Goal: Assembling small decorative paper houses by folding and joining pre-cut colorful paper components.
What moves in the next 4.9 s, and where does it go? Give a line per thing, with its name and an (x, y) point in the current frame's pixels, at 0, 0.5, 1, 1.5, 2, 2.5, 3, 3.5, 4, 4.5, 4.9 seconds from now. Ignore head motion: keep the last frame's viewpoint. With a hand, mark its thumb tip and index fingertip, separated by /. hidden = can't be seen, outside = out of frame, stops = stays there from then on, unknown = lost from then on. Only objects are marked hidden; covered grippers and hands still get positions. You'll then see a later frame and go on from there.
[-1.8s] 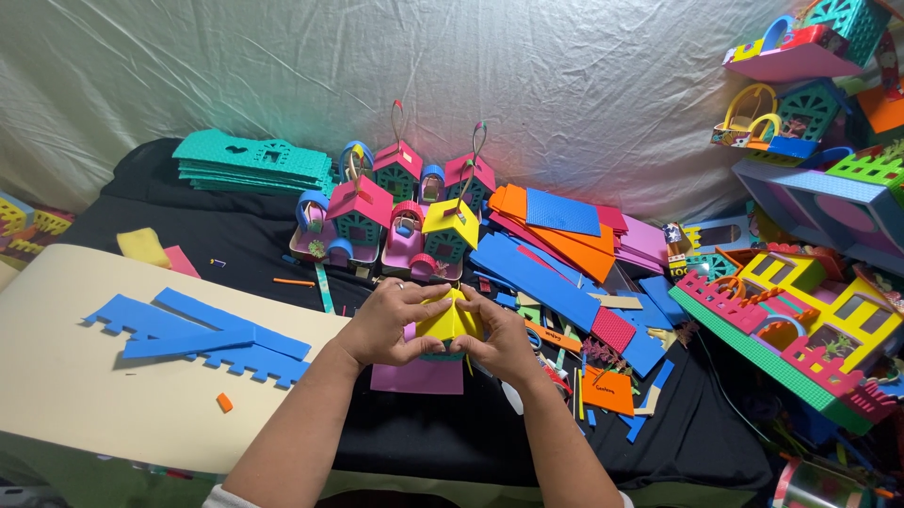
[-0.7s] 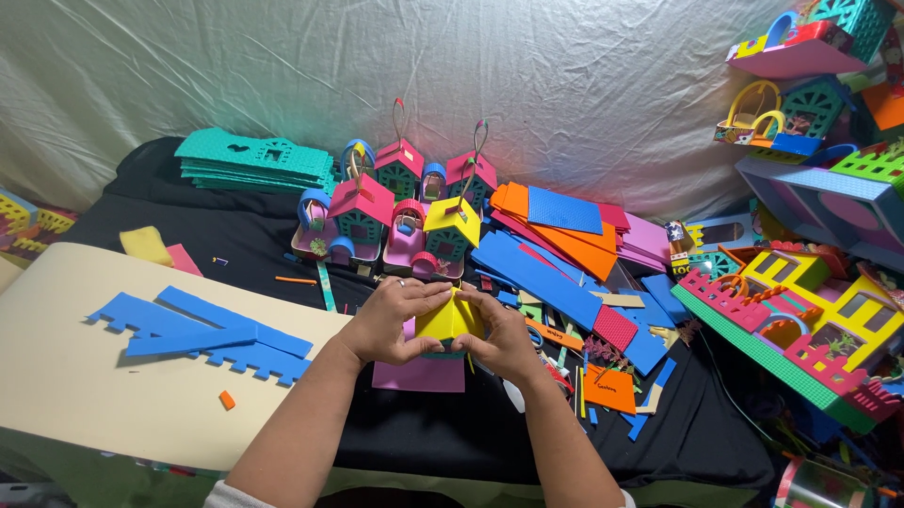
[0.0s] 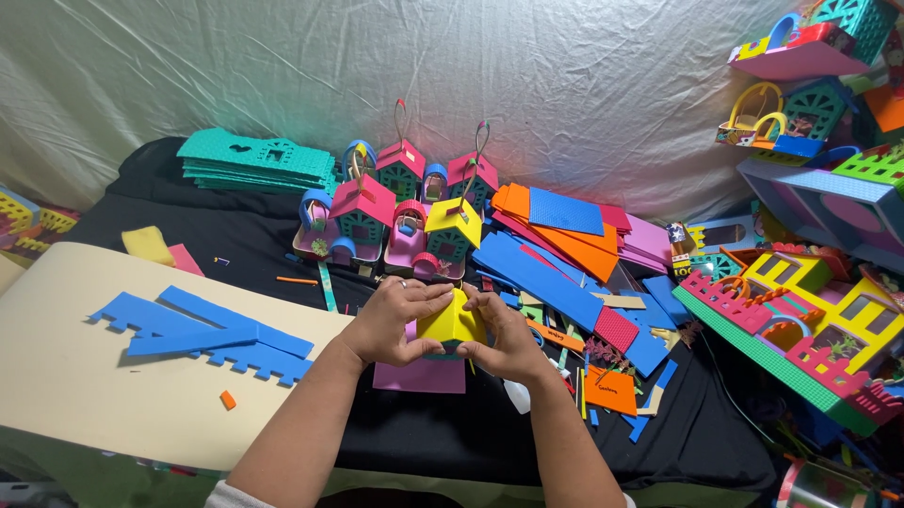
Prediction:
yellow square roof panel: (468, 319) (468, 319) (468, 319) (468, 319) (469, 319) (471, 317) (494, 313) (514, 349) stops
yellow square roof panel: (438, 320) (439, 320) (438, 320) (438, 320) (438, 320) (437, 317) (397, 303) (371, 310) (371, 310) hidden hidden
small white glue bottle: (517, 395) (517, 395) (517, 395) (517, 395) (517, 395) (517, 395) (517, 395) (517, 395) (532, 339) (501, 268) (505, 272)
left hand: (443, 352)/(458, 299) (443, 350)/(459, 300) (442, 348)/(459, 300) (441, 349)/(459, 300) (441, 349)/(457, 298) (439, 360)/(454, 279) (406, 333)/(412, 276) (450, 353)/(451, 279) (449, 357)/(456, 290) (446, 346)/(451, 287) (444, 341)/(448, 286)
right hand: (448, 350)/(459, 311) (450, 348)/(459, 309) (459, 347)/(460, 311) (460, 347)/(459, 311) (455, 347)/(458, 301) (488, 347)/(498, 280) (504, 315)/(495, 291) (514, 372)/(525, 371) (531, 348)/(527, 334) (507, 266)/(505, 236) (509, 271)/(508, 245)

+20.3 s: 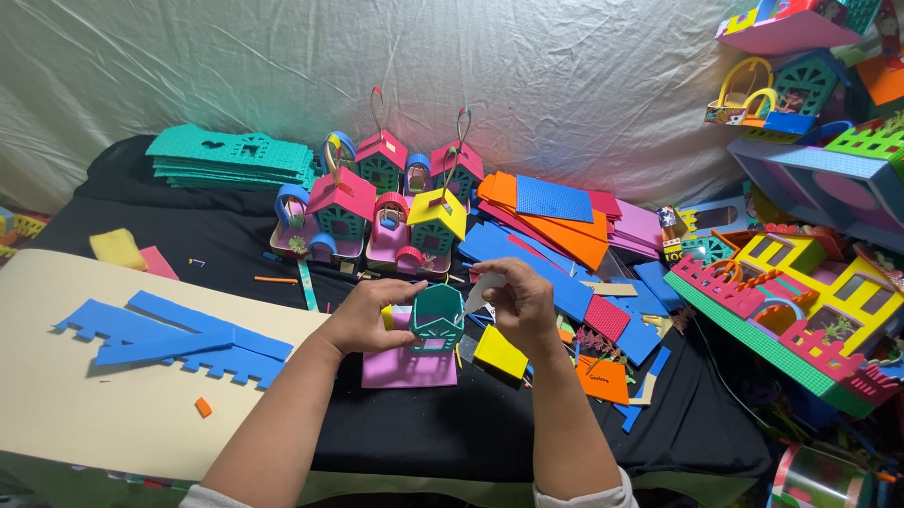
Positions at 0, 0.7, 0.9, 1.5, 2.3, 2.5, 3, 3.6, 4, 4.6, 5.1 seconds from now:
yellow square roof panel: (500, 353) (500, 353) (500, 353) (500, 353) (500, 353) (499, 354) (499, 373) (499, 381) (494, 356) (495, 312) (498, 276)
small white glue bottle: (486, 291) (487, 293) (487, 293) (540, 257) (474, 276) stops
right hand: (489, 288)/(477, 266) (493, 289)/(479, 268) (494, 290)/(479, 269) (544, 250)/(537, 244) (490, 327)/(494, 300) (496, 356)/(491, 329) (500, 376)/(498, 344) (495, 390)/(494, 351) (476, 360)/(478, 337) (506, 304)/(505, 303) (514, 273)/(513, 275)

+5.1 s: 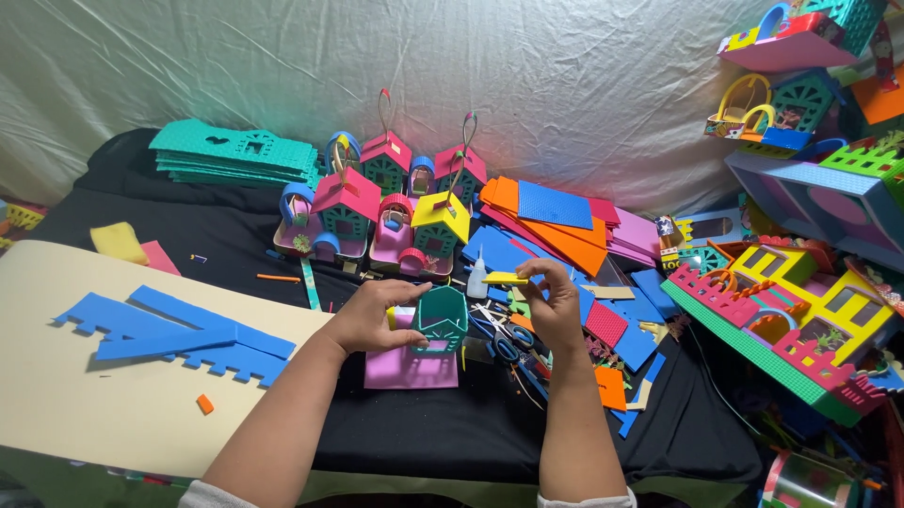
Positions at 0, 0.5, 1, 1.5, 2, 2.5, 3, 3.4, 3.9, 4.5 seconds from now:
yellow square roof panel: (506, 279) (504, 265) (505, 269) (477, 304) (467, 309) stops
right hand: (519, 278)/(518, 279) (511, 254)/(507, 231) (504, 278)/(511, 265) (481, 303)/(475, 294) (470, 306)/(481, 292) stops

